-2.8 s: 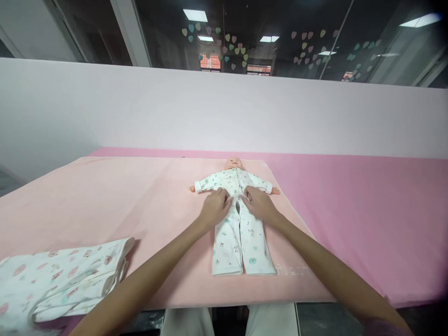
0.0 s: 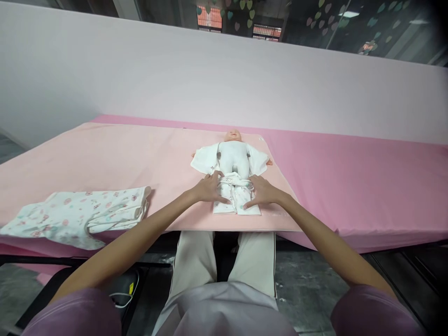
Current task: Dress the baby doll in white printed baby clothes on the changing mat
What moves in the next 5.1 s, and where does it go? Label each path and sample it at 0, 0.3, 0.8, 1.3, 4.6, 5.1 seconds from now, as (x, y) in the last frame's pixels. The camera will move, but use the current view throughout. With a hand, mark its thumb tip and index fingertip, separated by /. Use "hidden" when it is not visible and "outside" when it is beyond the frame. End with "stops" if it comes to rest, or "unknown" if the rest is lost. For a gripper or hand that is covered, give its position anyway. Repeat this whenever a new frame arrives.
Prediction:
white baby pants with teal print: (236, 193) (235, 196) (235, 202) (246, 201) (119, 171) (119, 171)
left hand: (228, 203)/(222, 179) (229, 204)/(223, 187) (222, 209)/(219, 198) (232, 209)/(219, 192) (144, 150)/(139, 145) (217, 151)/(215, 146)
right hand: (243, 204)/(248, 188) (244, 211)/(249, 196) (245, 208)/(246, 205) (256, 210)/(264, 202) (229, 151)/(230, 147) (218, 151)/(217, 149)

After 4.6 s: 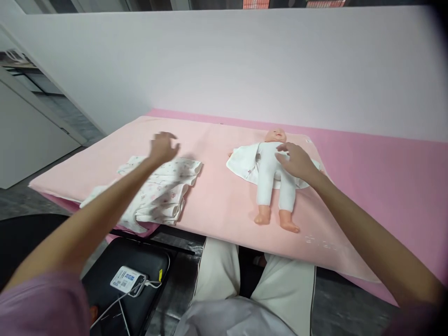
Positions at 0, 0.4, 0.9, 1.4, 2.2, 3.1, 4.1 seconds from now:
white baby shirt with teal print: (250, 162) (248, 162) (254, 164) (256, 163) (259, 162) (266, 163) (306, 160)
left hand: (187, 145)/(183, 140) (258, 152)/(256, 145) (247, 149)/(247, 147) unknown
right hand: (277, 155)/(277, 149) (259, 152)/(258, 148) (266, 147)/(268, 140) (268, 147)/(269, 137) (299, 162)/(297, 157) (304, 164)/(301, 153) (314, 160)/(311, 155)

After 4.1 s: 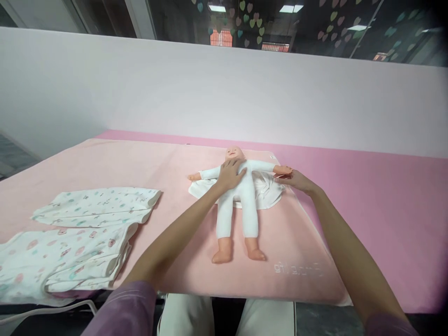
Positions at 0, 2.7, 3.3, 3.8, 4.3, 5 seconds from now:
baby doll: (237, 185) (354, 199) stops
white baby shirt with teal print: (260, 190) (260, 190) (260, 190) (240, 194) (234, 191) (239, 188)
left hand: (244, 168)/(244, 162) (298, 177)/(295, 178) (256, 203)/(253, 195) (203, 191)/(195, 197) (199, 188)/(195, 185) (216, 175)/(215, 171)

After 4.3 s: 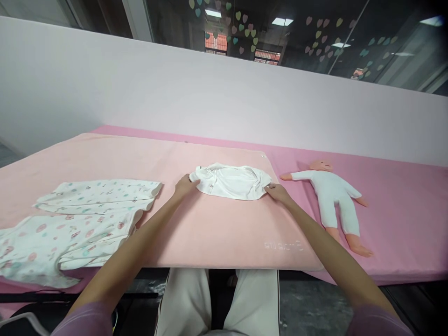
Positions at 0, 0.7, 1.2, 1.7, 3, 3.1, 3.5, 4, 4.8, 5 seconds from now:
white baby shirt with teal print: (232, 181) (235, 183) (235, 183) (235, 175) (293, 200) (291, 199) (286, 203) (260, 200) (241, 194) (237, 195)
left hand: (198, 181)/(194, 179) (214, 170)/(212, 167) (221, 167)/(220, 167) (222, 155)/(219, 155) (270, 227)/(266, 194) (266, 215)/(275, 196) (247, 183)/(252, 179) (244, 181)/(234, 170) (231, 153)/(218, 151) (231, 155)/(219, 158)
right hand: (267, 187)/(270, 192) (251, 173)/(252, 170) unknown

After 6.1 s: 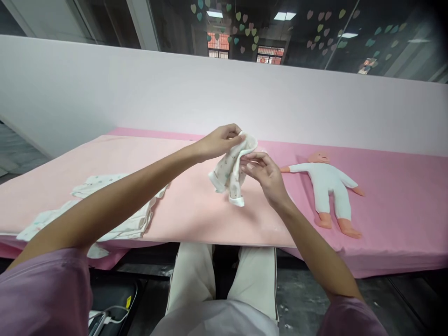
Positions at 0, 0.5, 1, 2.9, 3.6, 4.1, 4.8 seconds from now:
white baby shirt with teal print: (233, 168) (238, 173) (236, 175) (103, 187) stops
white baby shirt with pink print: (49, 222) (49, 222) (49, 222) (49, 222) (72, 229) (71, 232) (222, 258)
left hand: (249, 138)/(242, 142) (247, 141)/(242, 142) (230, 148)/(222, 146) (77, 184)/(71, 185) (71, 234)/(68, 238) (73, 211)/(66, 214) (223, 265)/(203, 222)
right hand: (249, 163)/(250, 158) (255, 162)/(262, 155) (258, 152)/(262, 158) (220, 241)/(218, 248) (201, 308)/(199, 319) (203, 307)/(202, 313) (247, 221)/(247, 232)

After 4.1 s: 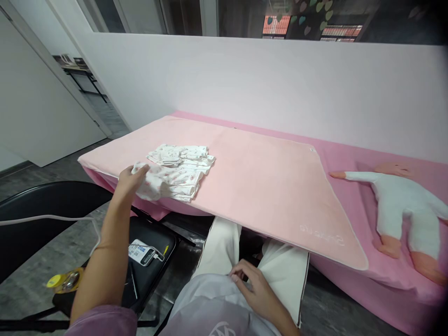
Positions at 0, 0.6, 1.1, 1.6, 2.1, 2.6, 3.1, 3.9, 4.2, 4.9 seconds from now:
white baby shirt with pink print: (150, 181) (280, 232) (316, 230) (279, 174) (276, 173) (276, 173) (275, 176) (271, 161) (268, 160) (267, 158)
left hand: (151, 167)/(147, 168) (267, 244)/(258, 198) (256, 204)/(253, 203) (248, 158)/(240, 157) (238, 150)/(232, 151) (235, 153)/(229, 154) (232, 148)/(229, 152) (233, 136)/(230, 138) (230, 139)/(227, 140) (290, 162)/(280, 160)
right hand: (235, 274)/(232, 278) (310, 209)/(303, 220) (374, 200)/(358, 207) unknown

